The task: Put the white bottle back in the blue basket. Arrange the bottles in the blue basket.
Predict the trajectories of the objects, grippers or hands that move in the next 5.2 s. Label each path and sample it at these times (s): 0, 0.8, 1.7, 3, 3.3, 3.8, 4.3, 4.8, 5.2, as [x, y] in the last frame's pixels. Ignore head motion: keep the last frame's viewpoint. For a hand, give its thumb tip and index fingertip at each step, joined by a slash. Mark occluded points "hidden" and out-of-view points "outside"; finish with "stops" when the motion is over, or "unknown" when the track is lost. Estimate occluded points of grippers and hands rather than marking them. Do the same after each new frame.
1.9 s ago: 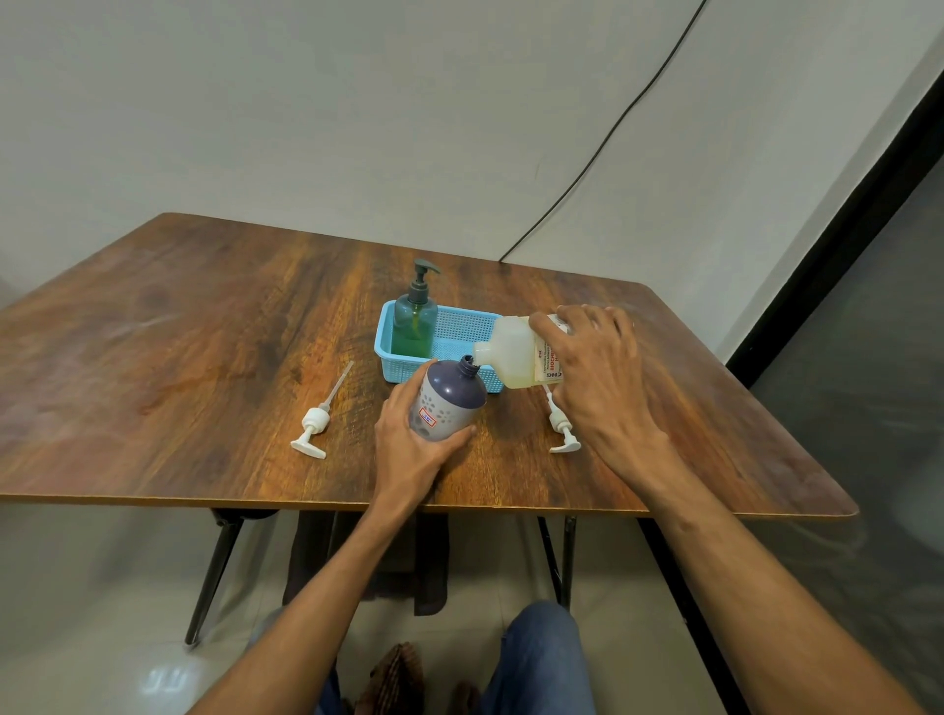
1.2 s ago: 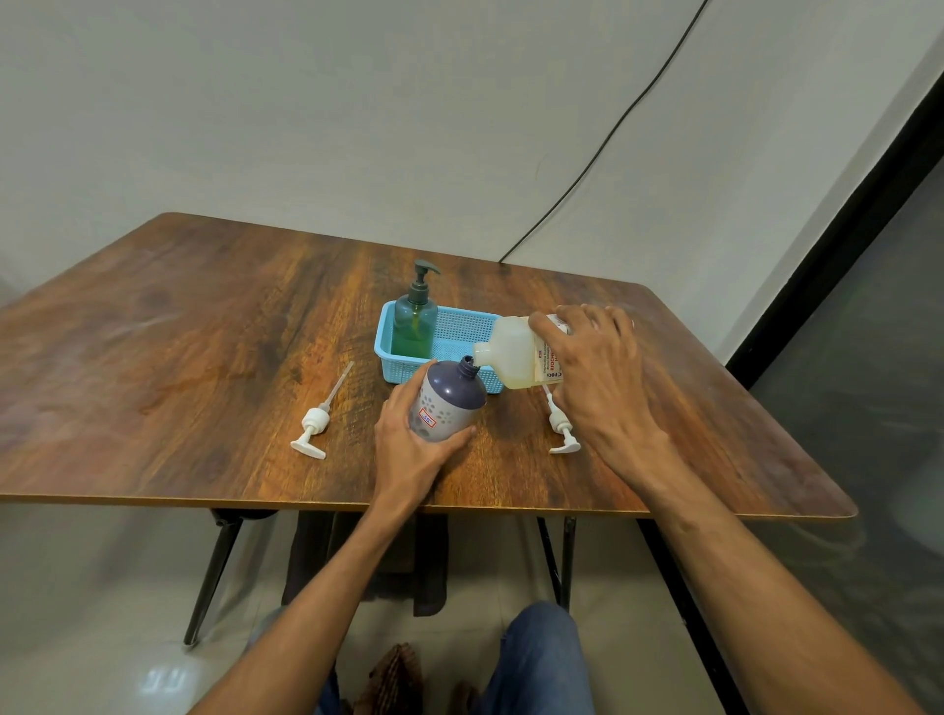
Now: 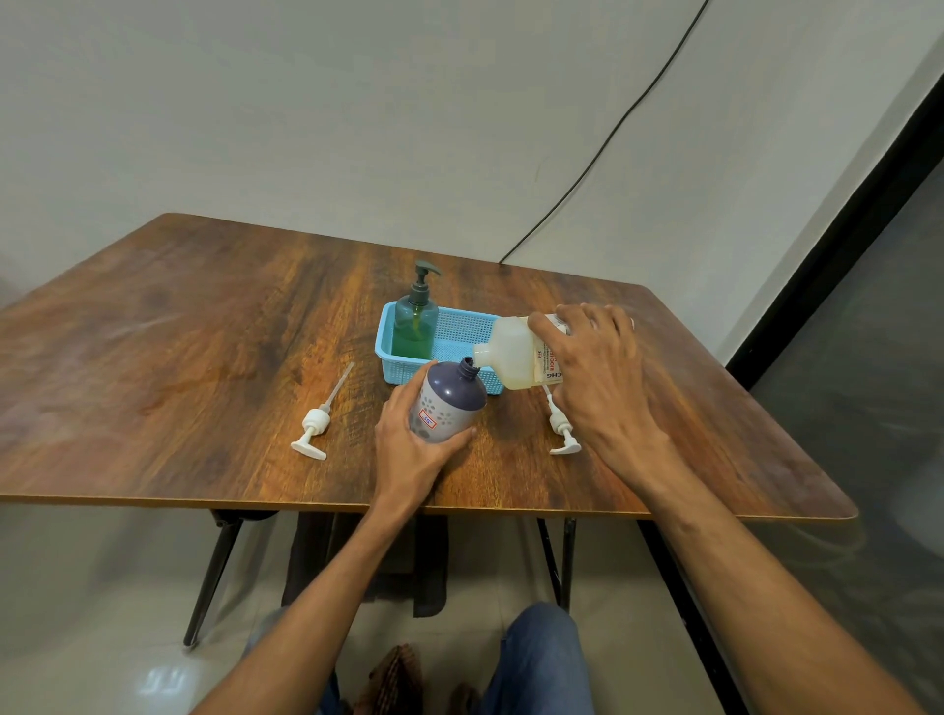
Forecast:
right hand: [557, 389]/[544, 323] [556, 385]/[543, 322] [554, 377]/[539, 319] [551, 377]/[539, 317] [552, 375]/[537, 316] [552, 369]/[537, 311] stops

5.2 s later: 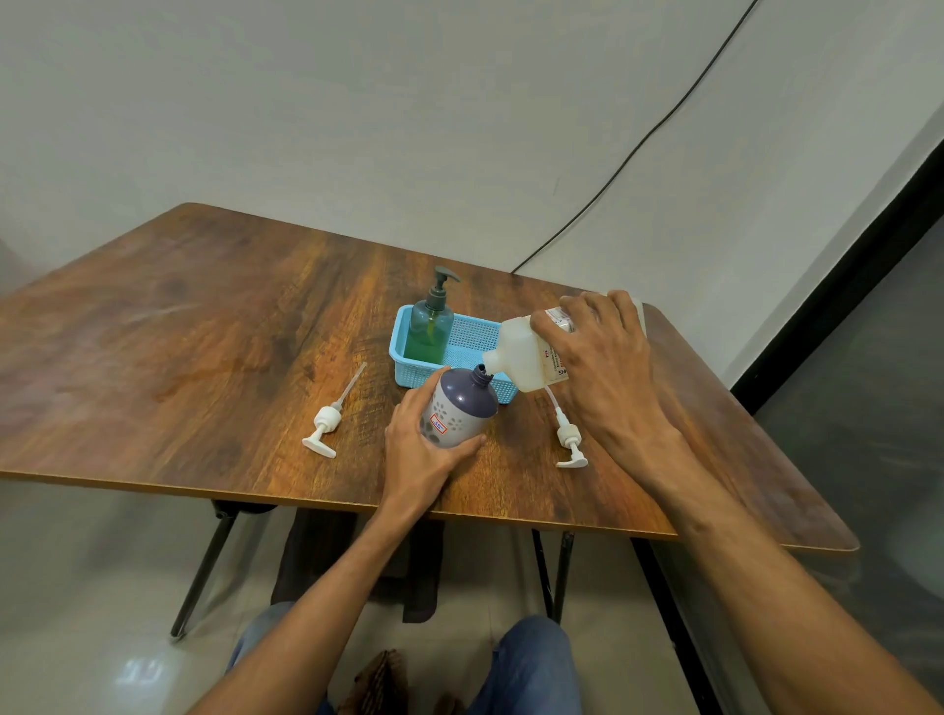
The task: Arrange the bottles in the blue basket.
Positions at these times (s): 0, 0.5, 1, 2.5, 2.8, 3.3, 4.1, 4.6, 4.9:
translucent white square bottle: [535, 351] [535, 351] [533, 350] [542, 373] [547, 407] [550, 414] stops
white pump dispenser with tube: [327, 419] [327, 419] [327, 419] [327, 419] [327, 419] [327, 419] [327, 419] [328, 417] [324, 395]
left hand: [488, 434]/[442, 375] [488, 433]/[442, 374] [488, 432]/[442, 373] [486, 435]/[442, 375] [485, 438]/[441, 377] [485, 436]/[439, 378] [380, 443]/[364, 399] [346, 424]/[327, 412] [339, 407]/[324, 379]
right hand: [564, 378]/[548, 324] [560, 382]/[548, 323] [559, 380]/[547, 323] [535, 415]/[558, 358] [515, 431]/[558, 393] [507, 439]/[578, 399] [437, 445]/[498, 399] [419, 436]/[471, 390] [419, 438]/[468, 395]

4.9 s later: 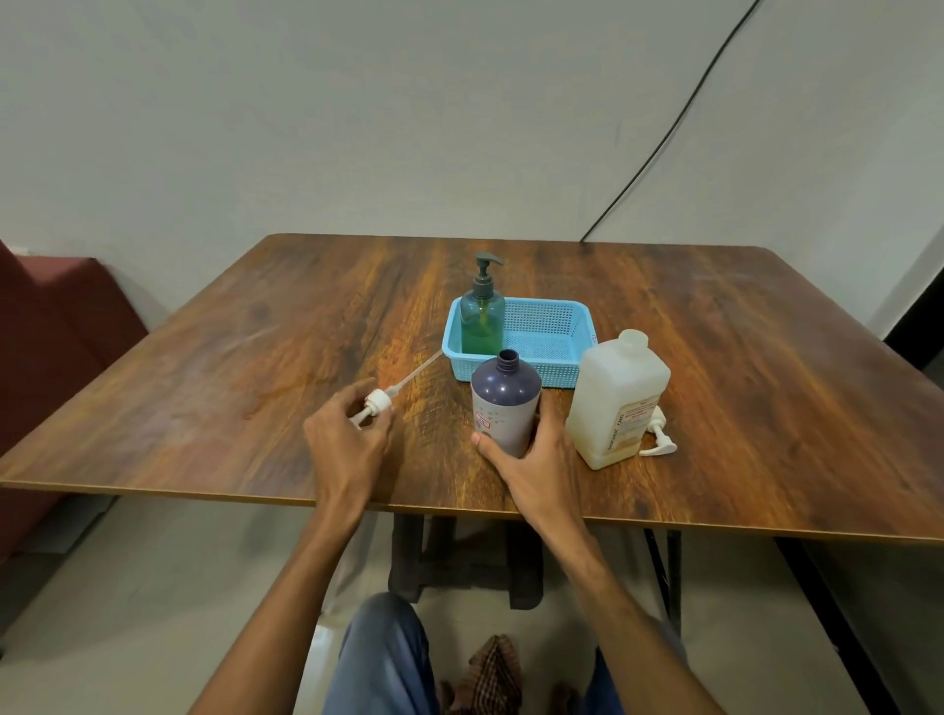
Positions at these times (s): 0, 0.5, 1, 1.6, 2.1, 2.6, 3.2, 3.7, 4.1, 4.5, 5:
white pump dispenser with tube: [379, 400] [368, 334] [432, 258] [499, 312] [509, 347] stops
left hand: [394, 410]/[377, 384] [386, 343]/[366, 325] [447, 269]/[428, 249] [511, 325]/[494, 305] [522, 362]/[499, 338] [528, 364]/[501, 332] [515, 348]/[498, 337] [524, 359]/[501, 335] [516, 361]/[498, 327] stops

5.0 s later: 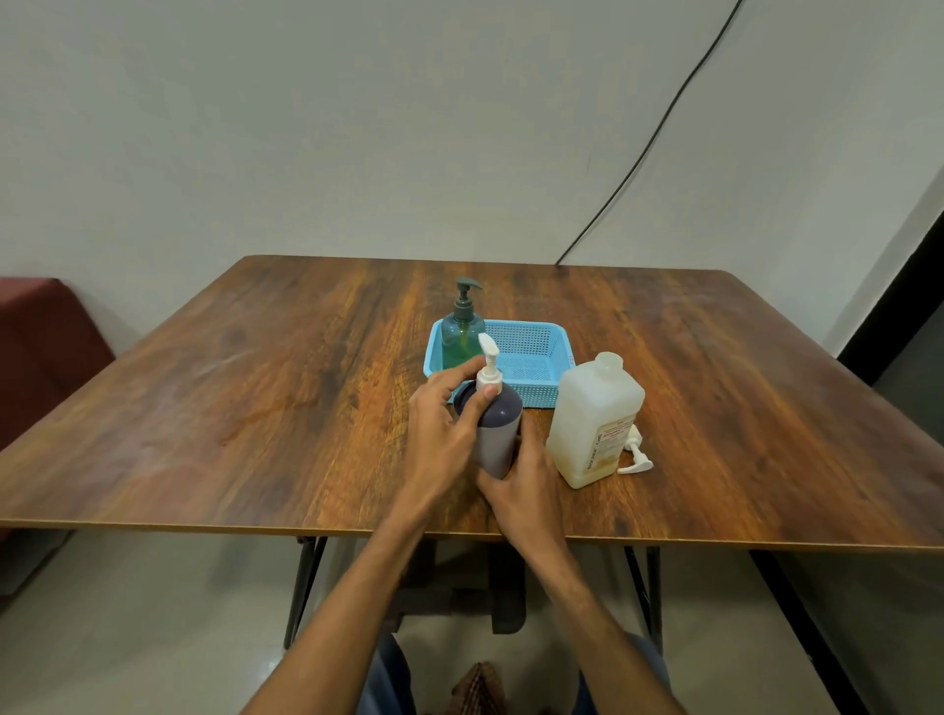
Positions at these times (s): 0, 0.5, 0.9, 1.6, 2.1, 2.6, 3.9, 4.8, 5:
purple bottle with grey label: [496, 429] [495, 429] [488, 427] [528, 333] [529, 338] [531, 343] [533, 341] [522, 323] [519, 304]
white pump dispenser with tube: [490, 372] [489, 371] [489, 375] [530, 272] [534, 286] [533, 302] [537, 298] [526, 291] [524, 274]
blue plastic basket: [509, 361] [509, 361] [509, 361] [509, 361] [509, 361] [509, 361] [509, 361] [497, 315] [496, 296]
green pump bottle: [462, 333] [462, 333] [462, 333] [462, 333] [462, 333] [462, 333] [462, 333] [474, 256] [475, 237]
left hand: [494, 384]/[482, 351] [497, 386]/[483, 357] [521, 435]/[475, 378] [557, 323]/[516, 282] [554, 333]/[521, 292] [554, 351]/[525, 315] [404, 313]/[407, 300] [434, 329]/[441, 325] [437, 307]/[442, 306]
right hand: [462, 456]/[506, 405] [460, 457]/[505, 403] [464, 472]/[510, 409] [482, 481]/[525, 427] [481, 478]/[520, 424] [482, 477]/[519, 425] [603, 275]/[605, 272] [555, 327]/[551, 312] [549, 311]/[547, 299]

